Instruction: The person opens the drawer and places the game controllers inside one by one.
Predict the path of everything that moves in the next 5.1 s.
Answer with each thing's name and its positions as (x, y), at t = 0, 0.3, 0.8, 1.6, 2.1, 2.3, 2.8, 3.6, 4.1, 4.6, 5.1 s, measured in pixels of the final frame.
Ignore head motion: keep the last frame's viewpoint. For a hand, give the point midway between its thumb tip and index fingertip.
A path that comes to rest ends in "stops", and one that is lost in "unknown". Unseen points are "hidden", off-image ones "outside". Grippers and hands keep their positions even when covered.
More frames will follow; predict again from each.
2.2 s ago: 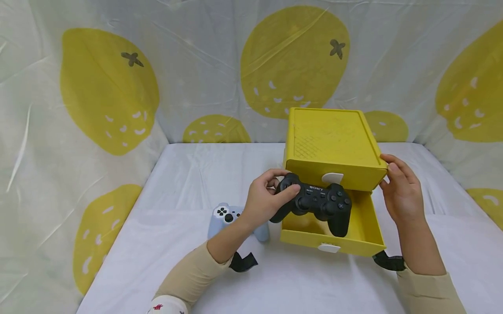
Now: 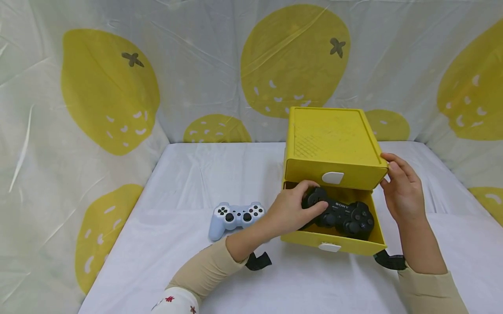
left hand: (328, 197) (326, 201) (325, 204) (321, 203) (321, 206) (320, 205) (322, 205) (326, 233) (330, 253) (331, 251) (333, 250)

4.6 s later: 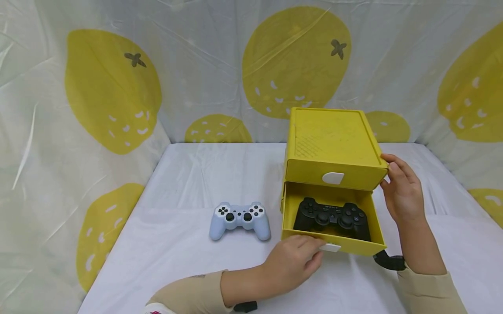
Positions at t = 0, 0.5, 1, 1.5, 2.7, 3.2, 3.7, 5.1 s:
yellow drawer with white handle: (332, 242) (333, 242) (333, 239) (331, 232) (329, 216) (328, 209) (327, 202) (327, 196)
left hand: (331, 251) (333, 250) (332, 245) (330, 237) (329, 219) (328, 211) (327, 204) (326, 198)

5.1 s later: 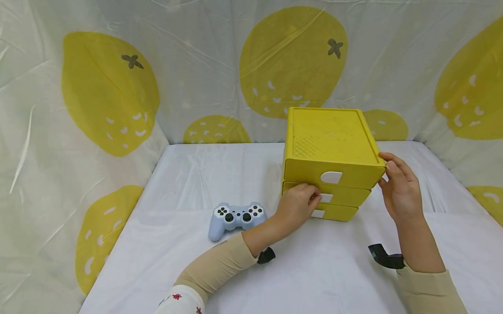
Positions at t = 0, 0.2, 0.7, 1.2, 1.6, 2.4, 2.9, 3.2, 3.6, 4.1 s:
yellow drawer with white handle: (321, 212) (321, 212) (321, 212) (321, 212) (319, 211) (319, 214) (319, 220) (320, 224) (320, 229) (320, 238)
left hand: (325, 197) (325, 197) (319, 202) (319, 211) (319, 214) (318, 217) (318, 223) (317, 228) (317, 239) (317, 249)

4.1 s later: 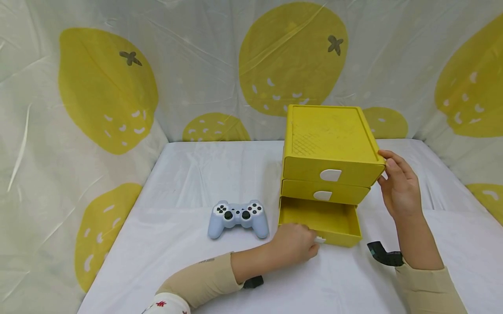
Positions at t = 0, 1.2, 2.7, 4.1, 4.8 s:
yellow drawer with white handle: (319, 235) (320, 255) stops
left hand: (316, 246) (315, 262) (229, 196) (230, 207) (234, 199)

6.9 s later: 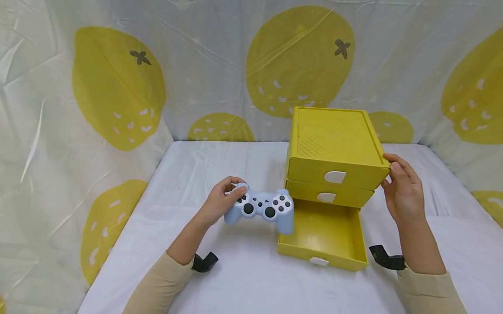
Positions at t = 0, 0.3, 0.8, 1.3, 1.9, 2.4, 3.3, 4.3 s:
light blue game controller: (260, 208) (274, 210) (293, 214) (312, 222) (323, 228) (326, 232) (326, 235) (320, 232)
left hand: (250, 188) (265, 190) (284, 193) (301, 200) (312, 207) (316, 212) (317, 216) (311, 219)

